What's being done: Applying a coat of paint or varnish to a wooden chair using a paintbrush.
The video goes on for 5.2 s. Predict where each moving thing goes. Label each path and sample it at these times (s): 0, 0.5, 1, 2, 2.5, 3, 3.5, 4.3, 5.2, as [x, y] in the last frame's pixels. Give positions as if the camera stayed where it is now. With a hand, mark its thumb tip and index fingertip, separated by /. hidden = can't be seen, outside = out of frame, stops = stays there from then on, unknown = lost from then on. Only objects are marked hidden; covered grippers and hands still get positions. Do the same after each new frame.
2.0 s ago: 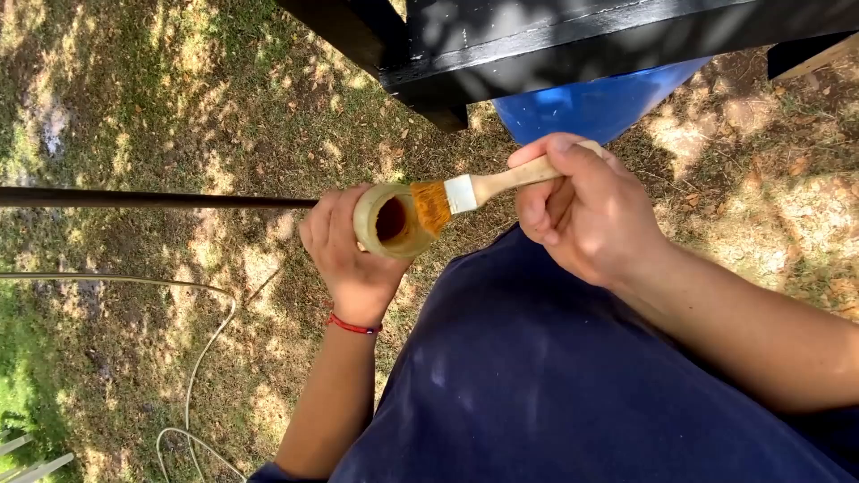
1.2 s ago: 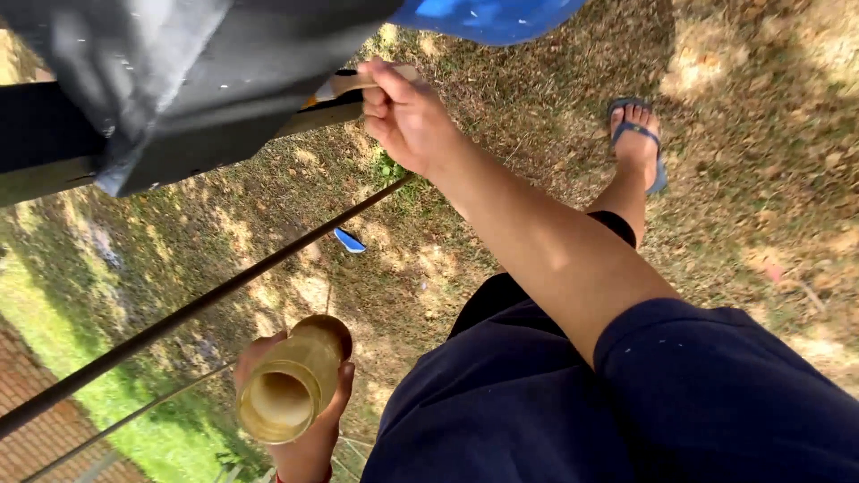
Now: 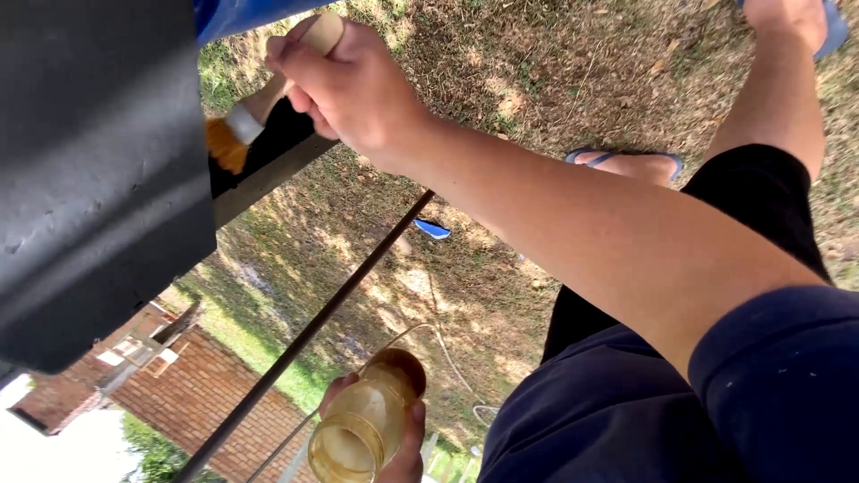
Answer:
wooden-handled paintbrush: [271, 91] [249, 111] [355, 45] [340, 65] [317, 97] [261, 99] [299, 91] [394, 48] [398, 46]
glass jar of varnish: [366, 419] [369, 392] [369, 381] [369, 383] [370, 381] [372, 378] [371, 378] [363, 373] [390, 395]
left hand: [423, 403]/[346, 376] [418, 394]/[347, 356] [416, 386]/[342, 349] [410, 401]/[339, 363] [411, 395]/[337, 358] [412, 390]/[342, 354] [412, 395]/[345, 356] [405, 392]/[334, 351] [428, 405]/[416, 375]
right hand: [271, 50]/[284, 81] [253, 64]/[260, 108] [340, 31]/[357, 55] [335, 41]/[343, 63] [317, 74]/[307, 84] [261, 67]/[262, 95] [288, 96]/[291, 104] [387, 31]/[387, 55] [394, 24]/[389, 47]

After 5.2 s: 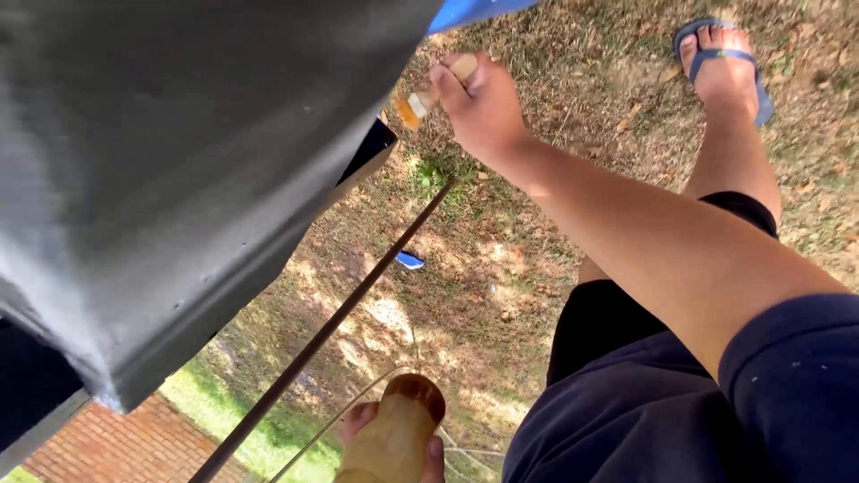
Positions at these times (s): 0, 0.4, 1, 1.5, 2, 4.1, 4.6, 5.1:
wooden-handled paintbrush: [435, 93] [408, 124] [426, 126] [378, 101] [377, 86] hidden hidden hidden
glass jar of varnish: [395, 433] [403, 444] [395, 435] [391, 436] [394, 438] hidden hidden outside
left hand: [435, 442]/[419, 411] [451, 455]/[377, 415] [438, 434]/[359, 395] [439, 440]/[365, 407] [443, 443]/[363, 405] unknown
right hand: [434, 73]/[426, 93] [416, 103]/[407, 121] [410, 92]/[396, 105] [370, 106]/[367, 115] [384, 101]/[384, 124] unknown

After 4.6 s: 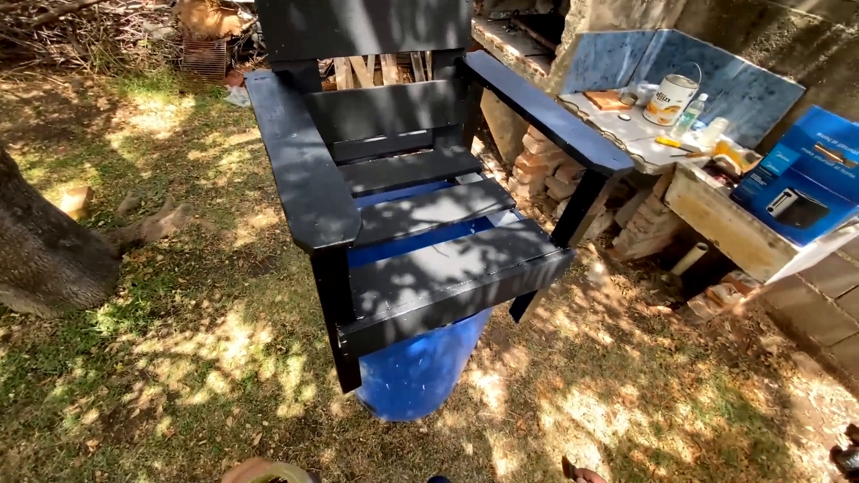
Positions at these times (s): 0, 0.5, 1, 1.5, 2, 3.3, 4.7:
wooden-handled paintbrush: hidden [680, 479] outside [676, 440] [620, 401] [363, 246] [429, 289]
glass jar of varnish: hidden [390, 440] [442, 407] [437, 433] [406, 472] outside outside

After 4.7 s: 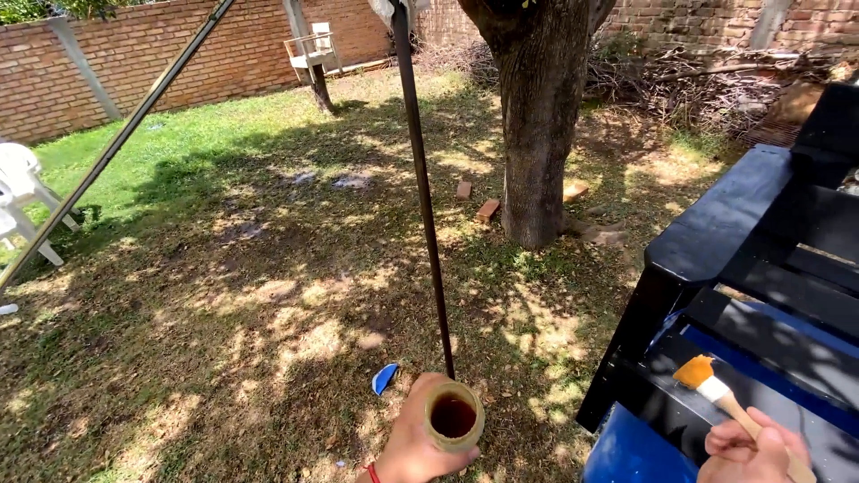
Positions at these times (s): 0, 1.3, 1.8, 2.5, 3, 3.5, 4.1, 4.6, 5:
wooden-handled paintbrush: [738, 413] outside outside outside outside outside outside [601, 383] [505, 316]
glass jar of varnish: [452, 415] outside outside outside outside outside [494, 379] [520, 324] [483, 304]
left hand: [482, 454]/[466, 397] outside outside outside outside outside [497, 362]/[483, 338] [527, 318]/[516, 286] [498, 300]/[487, 272]
right hand: [764, 435]/[753, 413] outside unknown

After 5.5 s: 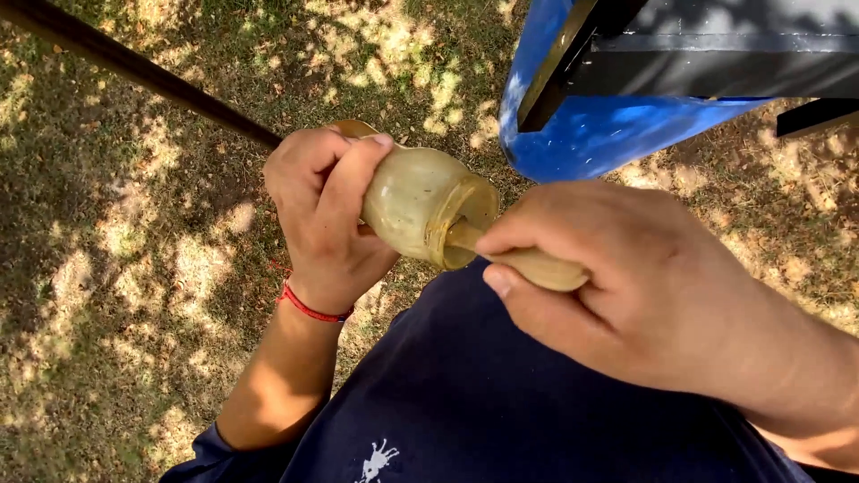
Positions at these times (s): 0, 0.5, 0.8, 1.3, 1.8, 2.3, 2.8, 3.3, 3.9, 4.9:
wooden-handled paintbrush: [503, 252] [624, 193] outside outside outside outside outside outside outside outside
glass jar of varnish: [419, 201] [498, 176] [587, 146] [592, 143] [588, 145] [577, 133] [538, 134] [515, 140] [486, 149] [503, 134]
left hand: [415, 167]/[383, 142] [492, 162]/[467, 115] [593, 139]/[560, 90] [629, 162]/[582, 108] [624, 165]/[571, 104] [614, 158]/[561, 94] [577, 157]/[521, 95] [556, 163]/[500, 103] [520, 162]/[463, 115] [544, 159]/[480, 93]
right hand: [492, 280]/[492, 259] [602, 211]/[594, 179] outside outside outside outside outside outside outside outside

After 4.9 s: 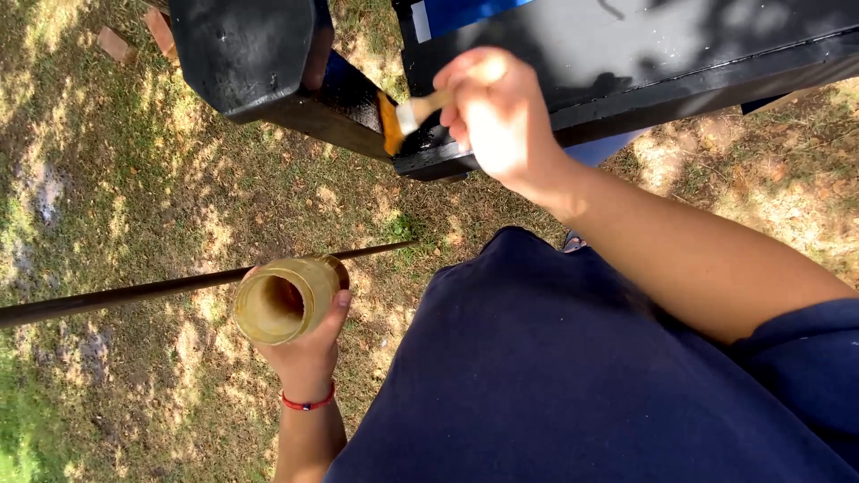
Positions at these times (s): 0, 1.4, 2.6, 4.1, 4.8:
wooden-handled paintbrush: [436, 101] [435, 74] [438, 50] [490, 120] [551, 183]
glass jar of varnish: [289, 298] [286, 311] [281, 308] [274, 309] [286, 320]
left hand: [344, 298]/[259, 271] [344, 306]/[273, 283] [339, 306]/[257, 286] [322, 306]/[259, 280] [323, 318]/[278, 293]
right hand: [454, 77]/[439, 85] [443, 55]/[426, 63] [465, 37]/[444, 36] [506, 103]/[491, 111] [566, 195]/[575, 179]

